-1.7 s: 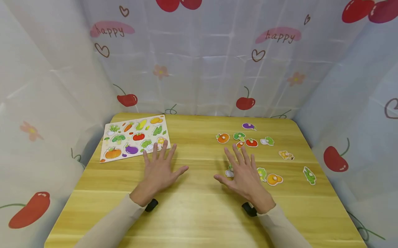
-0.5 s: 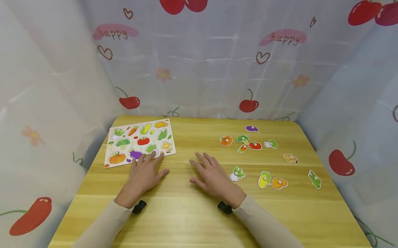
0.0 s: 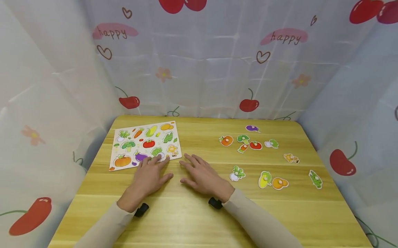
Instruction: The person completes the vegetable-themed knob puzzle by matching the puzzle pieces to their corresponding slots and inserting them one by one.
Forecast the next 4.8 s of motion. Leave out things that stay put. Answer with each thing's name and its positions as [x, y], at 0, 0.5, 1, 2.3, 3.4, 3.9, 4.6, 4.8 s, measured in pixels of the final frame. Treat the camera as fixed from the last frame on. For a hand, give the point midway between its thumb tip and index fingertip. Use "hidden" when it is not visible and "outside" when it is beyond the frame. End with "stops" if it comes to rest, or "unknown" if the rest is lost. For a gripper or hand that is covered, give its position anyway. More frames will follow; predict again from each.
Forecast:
vegetable puzzle board: [146, 145] [157, 148] [168, 151] [202, 158] stops
white radish puzzle piece: [237, 174] [237, 174] [237, 174] hidden [245, 171] [245, 169] [218, 155] [208, 152]
left hand: [172, 166] [181, 172] [167, 166] [178, 167] stops
right hand: [182, 171] [187, 172] [200, 174] [237, 182] [248, 172] [248, 170] [222, 157] [212, 154]

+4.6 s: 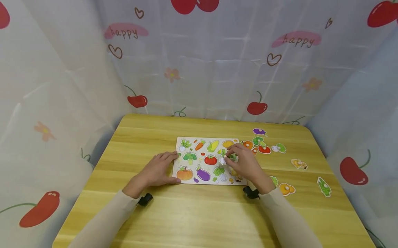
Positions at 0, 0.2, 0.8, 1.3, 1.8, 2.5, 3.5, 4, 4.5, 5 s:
white radish puzzle piece: [224, 158] [214, 154] [193, 146] [184, 145] stops
right hand: [228, 159] [218, 156] [195, 147] [186, 145] [185, 146] [185, 146] [195, 144] [209, 144] [231, 146] [253, 149]

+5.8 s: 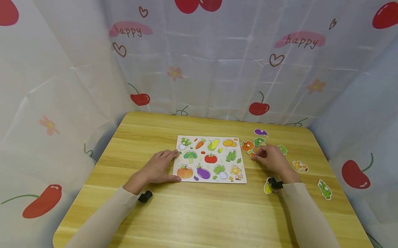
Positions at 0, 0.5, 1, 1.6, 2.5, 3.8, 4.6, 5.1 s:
carrot puzzle piece: [254, 154] [254, 157] [249, 156] [235, 152] [206, 146] [200, 144] stops
right hand: [255, 158] [254, 159] [250, 156] [236, 151] [208, 145] [200, 146] [203, 146] [213, 146]

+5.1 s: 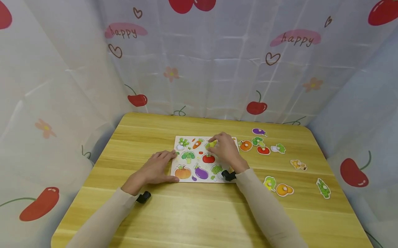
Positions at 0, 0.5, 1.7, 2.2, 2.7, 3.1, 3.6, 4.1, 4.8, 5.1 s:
corn puzzle piece: [270, 184] hidden [267, 185] [264, 185] [260, 184] [255, 176] [246, 166] [235, 155] [219, 146] [214, 145]
right hand: [210, 146] [225, 150] [271, 184] [267, 184] [263, 184] [259, 177] [250, 167] [237, 157] [220, 147] [216, 145]

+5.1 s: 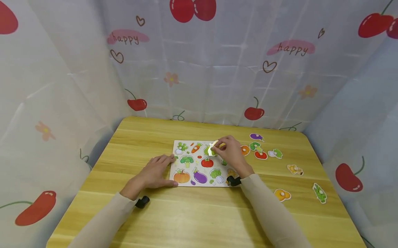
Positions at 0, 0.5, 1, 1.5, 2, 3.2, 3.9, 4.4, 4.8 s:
right hand: [215, 149] [212, 148] [211, 149] [210, 152] [210, 152] [222, 151] [246, 158] [273, 179] [283, 192]

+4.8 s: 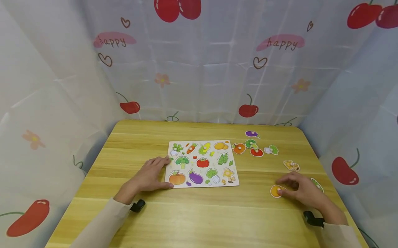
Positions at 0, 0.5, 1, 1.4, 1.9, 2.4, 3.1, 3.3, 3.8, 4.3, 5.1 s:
orange potato puzzle piece: [278, 192] [274, 187] [270, 184] [264, 179] [253, 167] [243, 157] [230, 148] [225, 147] [221, 146] stops
right hand: [279, 188] [276, 186] [272, 183] [266, 179] [255, 167] [246, 157] [232, 149] [228, 147] [223, 146] stops

